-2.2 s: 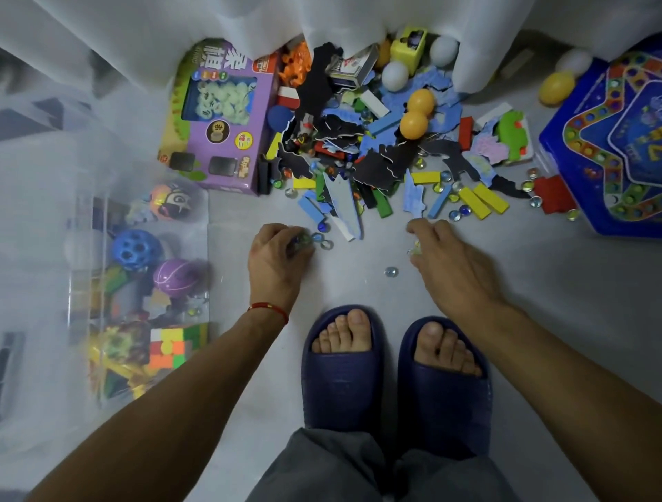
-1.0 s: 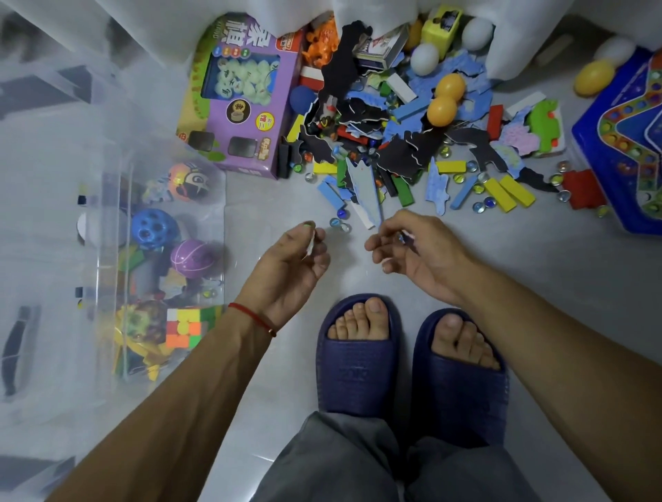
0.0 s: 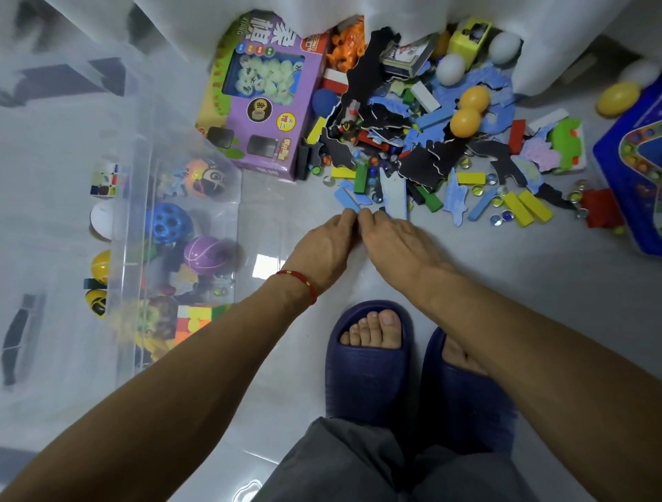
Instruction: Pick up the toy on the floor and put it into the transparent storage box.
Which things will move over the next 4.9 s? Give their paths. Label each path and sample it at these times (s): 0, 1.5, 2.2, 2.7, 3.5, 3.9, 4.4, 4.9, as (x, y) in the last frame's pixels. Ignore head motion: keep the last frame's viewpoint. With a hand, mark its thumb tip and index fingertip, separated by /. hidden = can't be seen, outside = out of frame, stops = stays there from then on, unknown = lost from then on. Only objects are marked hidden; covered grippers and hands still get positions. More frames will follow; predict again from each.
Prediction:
long pale blue puzzle piece: (394, 194) (474, 240) (293, 257) hidden hidden hidden hidden hidden
pair of yellow blocks: (526, 207) (526, 207) (526, 207) (526, 207) (526, 207) (526, 207) (536, 201) outside
bunch of black puzzle pieces: (429, 164) (429, 164) (429, 164) (429, 164) (429, 164) (447, 153) (427, 150) (454, 214)
left hand: (362, 229)/(356, 225) (404, 221)/(369, 222) (157, 290)/(172, 286) outside (425, 215)/(426, 161) (433, 176)/(443, 131) (433, 168)/(443, 127) (477, 240)/(485, 189)
right hand: (380, 235)/(367, 218) (457, 264)/(457, 269) (333, 308)/(316, 314) outside (489, 245)/(536, 175) (498, 212)/(521, 178) (510, 210)/(526, 188) outside

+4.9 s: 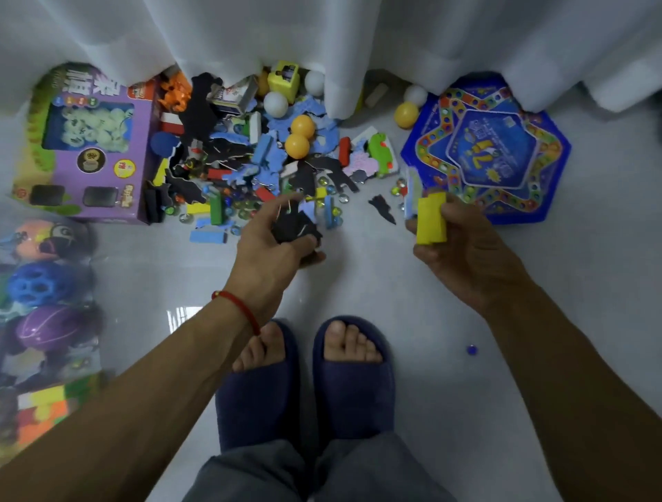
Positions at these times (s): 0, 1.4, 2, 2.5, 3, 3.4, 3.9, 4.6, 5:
pair of yellow blocks: (431, 217) (326, 364) hidden hidden hidden hidden hidden hidden hidden
bunch of black puzzle pieces: (296, 226) (318, 315) outside hidden hidden hidden hidden hidden hidden
dark blue marble: (472, 350) (400, 303) outside hidden hidden hidden hidden hidden hidden
white block: (261, 248) (261, 248) (261, 248) (261, 248) (261, 248) (281, 253) (313, 238) (346, 236) (343, 242)
red block: (411, 199) (411, 199) (411, 199) (411, 199) (411, 199) (384, 206) (373, 224) (356, 250) (359, 256)
left hand: (312, 244)/(307, 200) (338, 330)/(344, 310) outside outside (269, 273)/(264, 237) (282, 261)/(276, 247) (320, 236)/(312, 238) (342, 231)/(343, 225) (361, 262)/(363, 242)
right hand: (437, 205)/(425, 200) (401, 307)/(410, 296) outside (148, 190)/(180, 209) (399, 230)/(417, 197) (367, 235)/(386, 207) (369, 230)/(368, 212) (394, 227)/(403, 210) (418, 235)/(415, 228)

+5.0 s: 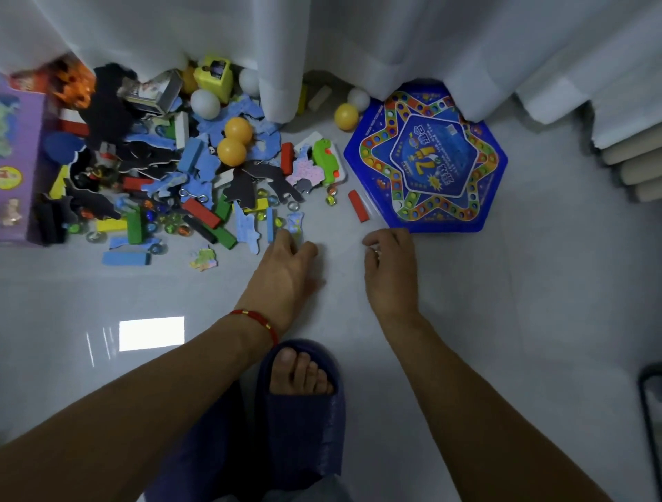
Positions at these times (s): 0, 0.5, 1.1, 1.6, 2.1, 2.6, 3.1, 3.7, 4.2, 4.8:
white block: (288, 260) (283, 271) (277, 284) hidden hidden hidden hidden hidden hidden hidden
red block: (305, 275) (308, 285) (269, 275) (271, 264) (245, 291) hidden hidden hidden hidden hidden
red block: (358, 206) (358, 206) (319, 236) (287, 262) (270, 272) outside hidden hidden hidden hidden
yellow glass marbles: (331, 198) (331, 198) (331, 198) (331, 196) (336, 248) hidden hidden hidden hidden hidden
pair of orange ping-pong balls: (235, 141) (235, 141) (235, 141) (235, 141) (235, 141) (235, 141) (235, 141) (235, 141) (230, 131) outside
left hand: (309, 279)/(311, 257) (312, 259)/(331, 262) (281, 242)/(294, 251) (287, 231)/(294, 239) (256, 258)/(273, 251) unknown
right hand: (369, 248)/(365, 241) (317, 257)/(319, 250) (352, 219)/(356, 190) (323, 195)/(349, 181) (334, 241)/(330, 248) unknown

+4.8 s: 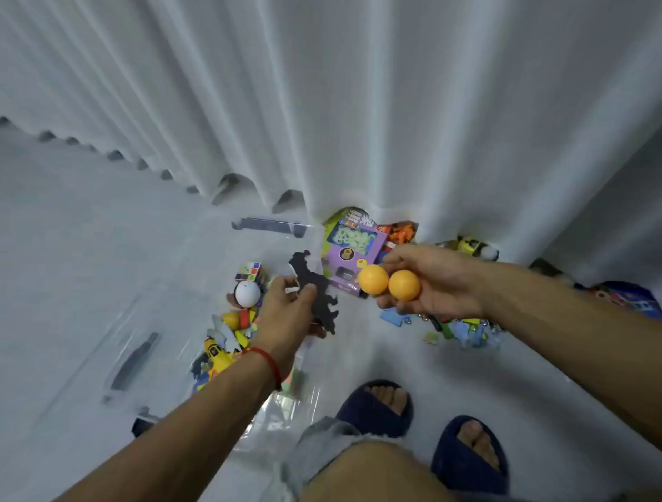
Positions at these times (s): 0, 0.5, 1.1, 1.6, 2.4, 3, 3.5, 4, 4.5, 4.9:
orange toy tiger: (399, 233) (399, 233) (399, 233) (404, 252) (410, 259) (410, 265) (363, 267) (270, 282) stops
small card box: (436, 246) (436, 246) (436, 246) (426, 248) (468, 270) (462, 274) (406, 242) (339, 273) (272, 305) (272, 305)
left hand: (311, 288)/(311, 288) (218, 306)/(228, 297) (408, 271)/(408, 260) (413, 236)/(412, 225) (398, 260)/(398, 254) (407, 260)/(410, 247) (355, 254)/(351, 247) (234, 277)/(235, 259) (420, 289)/(431, 274) (452, 282)/(458, 267)
right hand: (382, 264)/(375, 272) (332, 238)/(339, 250) (453, 286)/(460, 252) (432, 260)/(436, 239) (479, 254)/(475, 264) (474, 259)/(468, 267) (412, 224)/(403, 239) (305, 190)/(312, 213) (616, 258)/(608, 266) (567, 317)/(575, 301)

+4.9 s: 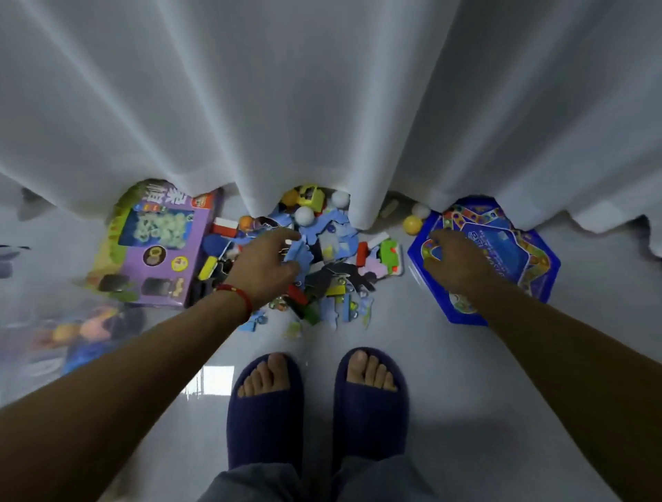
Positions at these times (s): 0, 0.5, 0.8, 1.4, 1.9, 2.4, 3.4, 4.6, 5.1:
yellow toy car: (310, 198) (314, 197) (318, 200) (320, 214) (231, 305) outside hidden hidden hidden
green and white toy: (390, 256) (390, 256) (390, 256) (386, 257) (398, 281) (1, 339) outside stops
yellow ping-pong ball: (413, 225) (393, 228) (405, 228) (416, 262) (432, 308) outside hidden hidden hidden
white ping-pong ball: (421, 211) (411, 214) (404, 215) (408, 248) (413, 291) outside hidden hidden hidden
pair of white ping-pong balls: (322, 208) (322, 208) (322, 208) (322, 208) (322, 208) (322, 208) (322, 208) (307, 233) (323, 229)
orange ping-pong ball: (291, 198) hidden hidden hidden (197, 307) hidden hidden hidden hidden
left hand: (291, 264)/(297, 238) (313, 209)/(304, 188) (323, 206)/(309, 188) (331, 224)/(323, 207) (241, 313)/(230, 290) outside (240, 279)/(245, 256) (283, 232)/(277, 206) (265, 235)/(269, 220)
right hand: (427, 260)/(432, 236) (385, 231)/(390, 215) (397, 223)/(404, 204) (374, 261)/(402, 247) (394, 264)/(371, 279) outside (343, 266)/(340, 241) (293, 236)/(306, 220) (307, 234)/(318, 218)

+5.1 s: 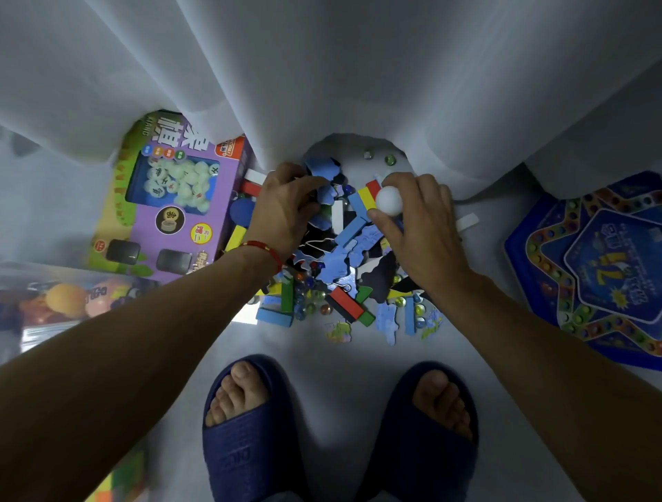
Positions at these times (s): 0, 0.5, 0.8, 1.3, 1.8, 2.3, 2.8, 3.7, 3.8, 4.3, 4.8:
pair of white ping-pong balls: (390, 201) (421, 292) (9, 357) outside hidden hidden hidden hidden hidden hidden hidden
small orange patterned ball: hidden (230, 278) outside outside hidden hidden hidden hidden hidden hidden hidden
bunch of blue and black puzzle pieces: (352, 252) (352, 252) (352, 252) (352, 252) (352, 252) (352, 252) (352, 252) (321, 216) (328, 205) hidden hidden
small bunch of puzzle pieces: hidden hidden hidden hidden hidden hidden (258, 260) (231, 281) (218, 289) outside hidden
left hand: (311, 203)/(318, 182) (257, 269)/(254, 265) outside outside outside outside/(17, 444) (259, 295)/(258, 248) (234, 294)/(239, 280) (221, 299)/(219, 287) outside outside
right hand: (372, 211)/(388, 188) (394, 290)/(392, 278) unknown

